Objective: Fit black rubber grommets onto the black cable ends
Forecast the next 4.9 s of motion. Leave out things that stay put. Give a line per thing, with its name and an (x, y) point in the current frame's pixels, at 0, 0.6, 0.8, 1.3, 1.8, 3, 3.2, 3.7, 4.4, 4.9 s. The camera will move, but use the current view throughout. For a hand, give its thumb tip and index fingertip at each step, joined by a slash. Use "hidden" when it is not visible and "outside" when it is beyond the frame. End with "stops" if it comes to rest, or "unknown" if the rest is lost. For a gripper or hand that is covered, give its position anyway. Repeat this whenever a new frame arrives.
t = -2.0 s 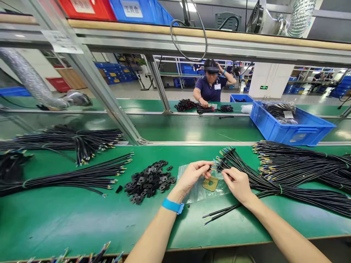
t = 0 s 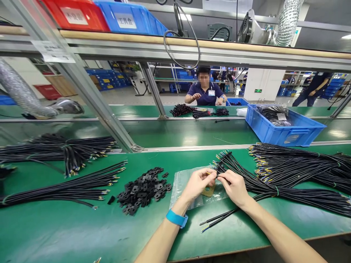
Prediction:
single black cable: (238, 208) (238, 208) (238, 208) (238, 208) (238, 208) (254, 196) (255, 197) (257, 194) stops
black rubber grommet: (217, 175) (220, 182) (220, 183) (218, 176) hidden hidden hidden hidden hidden hidden
black rubber grommet: hidden hidden hidden hidden hidden (176, 166) (180, 166) (207, 171) (209, 173) (215, 177)
left hand: (216, 174)/(216, 173) (221, 185)/(220, 183) (223, 186)/(222, 184) (219, 182)/(219, 175) (179, 164)/(177, 161) (176, 168)/(177, 168) (184, 166)/(185, 165) (207, 170)/(209, 169) (209, 173)/(211, 170) (215, 180)/(217, 177)
right hand: (219, 177)/(217, 179) (220, 181)/(224, 193) (220, 181)/(225, 192) (220, 179)/(220, 185) (223, 173)/(222, 170) (218, 189)/(215, 190) (221, 192)/(219, 195) (221, 178)/(216, 181) (220, 178)/(217, 181) (220, 179)/(218, 184)

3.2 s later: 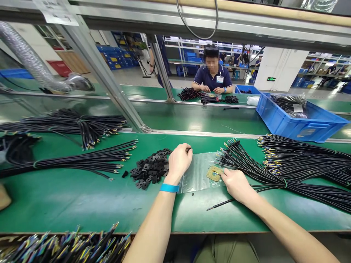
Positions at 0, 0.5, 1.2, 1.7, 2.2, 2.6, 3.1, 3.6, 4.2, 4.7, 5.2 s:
single black cable: (258, 191) (258, 191) (258, 191) (258, 191) (258, 191) (258, 191) (258, 191) (258, 191) (266, 187) (264, 188) (263, 187)
black rubber grommet: (188, 150) (214, 157) (217, 159) (222, 163) (224, 161) (227, 165) (225, 160) hidden hidden hidden hidden
left hand: (192, 150)/(193, 149) (215, 156)/(217, 155) (217, 159)/(218, 156) (222, 166)/(224, 163) (224, 163)/(225, 160) (226, 167)/(229, 165) (225, 163)/(224, 151) (194, 151)/(193, 150) (178, 166)/(178, 167) (178, 164)/(178, 166) (174, 167)/(177, 168)
right hand: (227, 178)/(224, 180) (229, 165)/(223, 167) (227, 165)/(224, 167) (227, 165)/(224, 170) (227, 162)/(224, 167) (228, 166)/(226, 172) (229, 162)/(226, 166) (228, 167)/(229, 159) (226, 173)/(223, 174) (227, 175)/(227, 179) (228, 169)/(223, 167)

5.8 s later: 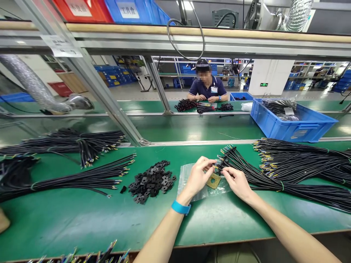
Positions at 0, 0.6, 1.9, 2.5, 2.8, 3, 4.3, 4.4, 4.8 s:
left hand: (213, 166)/(217, 163) (214, 167)/(215, 160) (214, 166)/(216, 161) (214, 166)/(217, 161) (214, 166)/(217, 161) (213, 166)/(217, 161) (214, 166)/(218, 162) (214, 166)/(218, 162) (219, 170)/(222, 167)
right hand: (224, 172)/(221, 175) (224, 172)/(221, 179) (223, 174)/(221, 182) (223, 174)/(221, 183) (223, 174)/(221, 183) (223, 174)/(221, 183) (226, 168)/(224, 175) (225, 168)/(224, 176) (225, 173)/(221, 173)

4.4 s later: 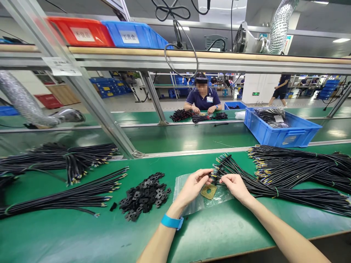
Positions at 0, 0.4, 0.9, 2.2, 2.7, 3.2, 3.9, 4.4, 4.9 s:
tied bundle of black cables with grommets: (273, 191) (273, 191) (273, 191) (273, 191) (273, 191) (273, 191) (271, 188) (279, 193) (240, 180)
black rubber grommet: (211, 175) (215, 179) (220, 183) (221, 184) (221, 181) (220, 178) hidden hidden hidden
left hand: (210, 176)/(214, 171) (214, 180)/(218, 176) (217, 186)/(224, 182) (220, 186)/(222, 168) (218, 184)/(214, 165) (216, 183)/(211, 166) (208, 177)/(209, 169) (243, 203)/(245, 211) (237, 162)/(242, 163)
right hand: (221, 177)/(220, 185) (221, 182)/(217, 182) (222, 180)/(223, 190) (223, 183)/(224, 194) (224, 183)/(221, 188) (224, 182)/(221, 186) (254, 189)/(259, 176) (276, 191)/(278, 184) (232, 204)/(232, 189)

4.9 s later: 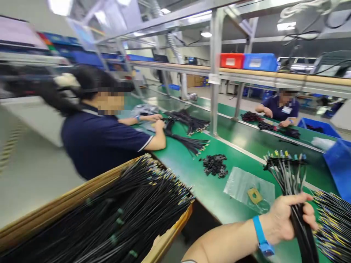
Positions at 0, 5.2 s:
left hand: (303, 194)/(307, 199) (275, 230)/(279, 229)
right hand: (273, 222)/(278, 211) outside

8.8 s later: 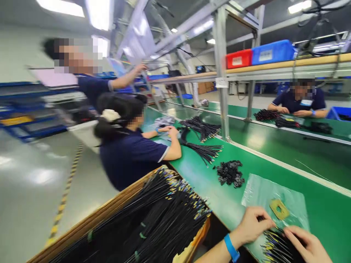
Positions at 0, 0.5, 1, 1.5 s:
single black cable: (310, 250) outside outside outside
left hand: (278, 226)/(274, 228) (263, 209)/(262, 217) (248, 188)/(250, 185) (243, 181)/(244, 180)
right hand: (284, 237)/(284, 238) (289, 230)/(285, 231) (299, 219)/(294, 218) (294, 218)/(290, 217)

